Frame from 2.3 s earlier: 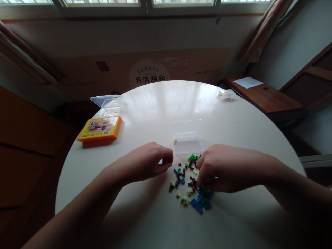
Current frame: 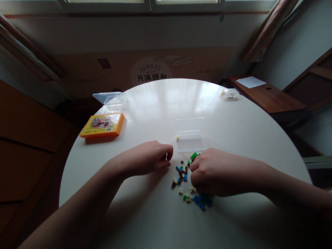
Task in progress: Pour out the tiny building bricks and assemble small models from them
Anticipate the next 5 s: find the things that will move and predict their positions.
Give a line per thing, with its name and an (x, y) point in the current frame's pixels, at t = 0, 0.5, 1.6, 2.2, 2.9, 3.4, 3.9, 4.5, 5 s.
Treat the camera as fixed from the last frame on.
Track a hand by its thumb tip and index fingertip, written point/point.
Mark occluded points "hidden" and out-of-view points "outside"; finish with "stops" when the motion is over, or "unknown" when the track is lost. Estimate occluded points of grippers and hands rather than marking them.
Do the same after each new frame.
cream square brick: (175, 181) (175, 181) (175, 181) (175, 181) (175, 181) (175, 181) (175, 180) (174, 171) (173, 164)
left hand: (167, 164)/(165, 165) (166, 159)/(165, 162) (168, 161)/(170, 165) (173, 170)/(182, 175) (173, 172)/(184, 181) (168, 170)/(179, 180) (172, 181)/(181, 187) (174, 178)/(176, 184) (163, 169)/(165, 174)
right hand: (201, 183)/(209, 189) (201, 184)/(210, 189) (192, 140)/(189, 141) (221, 190)/(221, 200) (214, 177)/(213, 189) (214, 179)/(212, 192) (215, 184)/(213, 195) (214, 182)/(214, 192) (216, 175)/(216, 184)

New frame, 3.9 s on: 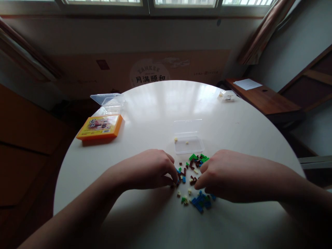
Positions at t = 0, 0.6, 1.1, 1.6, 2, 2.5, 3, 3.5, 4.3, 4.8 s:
cream square brick: (173, 183) (172, 173) (171, 166) stops
left hand: (170, 183)/(178, 189) (171, 180)/(173, 186) (161, 171)/(162, 176) (160, 166)/(160, 169) (159, 161)/(159, 164) (161, 156)/(160, 159) (167, 166)/(170, 171) (167, 168)/(173, 172) (169, 155)/(163, 159) (177, 167)/(176, 170)
right hand: (212, 185)/(210, 197) (212, 184)/(211, 194) (214, 177)/(213, 185) (214, 173)/(213, 182) (213, 170)/(210, 179) (216, 168)/(210, 170) (217, 171)/(212, 180) (215, 169)/(209, 178) unknown

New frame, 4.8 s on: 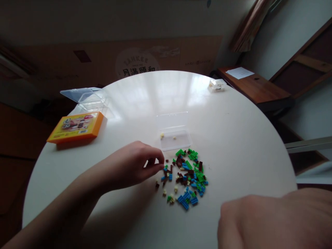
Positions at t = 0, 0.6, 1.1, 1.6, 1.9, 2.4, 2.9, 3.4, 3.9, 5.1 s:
left hand: (162, 166)/(162, 170) (165, 178)/(174, 185) (159, 183)/(174, 194) (161, 181)/(179, 190) (158, 179)/(169, 191) (163, 193)/(178, 208) (160, 185)/(173, 199) (155, 169)/(165, 178) (147, 159)/(153, 160) (145, 161)/(150, 167)

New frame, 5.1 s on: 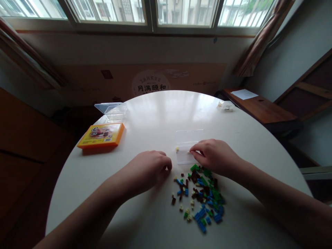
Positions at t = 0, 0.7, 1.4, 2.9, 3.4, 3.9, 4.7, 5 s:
left hand: (163, 171)/(168, 177) (165, 167)/(167, 173) (175, 156)/(176, 157) (179, 156)/(178, 156) (178, 157)/(175, 154) (180, 161)/(176, 154) (179, 162)/(175, 149) (179, 162)/(175, 148)
right hand: (193, 152)/(191, 154) (191, 152)/(188, 153) (187, 165)/(184, 162) (189, 156)/(187, 157) (187, 152)/(184, 155) (188, 151)/(181, 151) (189, 152)/(178, 152) (188, 152)/(177, 152)

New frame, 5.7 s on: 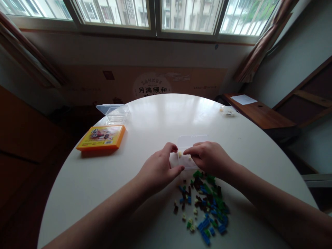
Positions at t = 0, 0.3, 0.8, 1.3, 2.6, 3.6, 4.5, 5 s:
tiny cream brick: hidden hidden hidden hidden hidden (178, 172) (192, 165) (192, 165)
left hand: (182, 167)/(178, 153) (182, 167)/(178, 153) (182, 167)/(178, 153) (182, 166)/(176, 154) (172, 200)/(177, 209) (176, 173)/(175, 178) (201, 168)/(190, 172) (198, 172)/(192, 170)
right hand: (192, 156)/(183, 155) (189, 157)/(181, 156) (189, 156)/(181, 155) (198, 157)/(187, 156) (215, 187)/(215, 193) (203, 175)/(198, 177) (198, 172)/(192, 169) (198, 171)/(192, 170)

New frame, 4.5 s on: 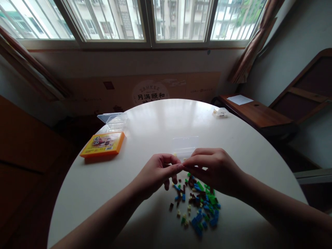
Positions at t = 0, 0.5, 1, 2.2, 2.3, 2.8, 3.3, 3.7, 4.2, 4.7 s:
tiny cream brick: (183, 164) (183, 164) (184, 165) (184, 158) (182, 158) (177, 158) stops
left hand: (189, 166)/(182, 171) (187, 170)/(184, 169) (186, 170)/(183, 169) (174, 162)/(173, 156) (176, 166)/(175, 155) (176, 170)/(174, 156) stops
right hand: (188, 170)/(182, 168) (188, 169)/(183, 169) (187, 170)/(184, 171) (187, 157)/(185, 160) (184, 158)/(183, 161) (180, 158)/(178, 159) stops

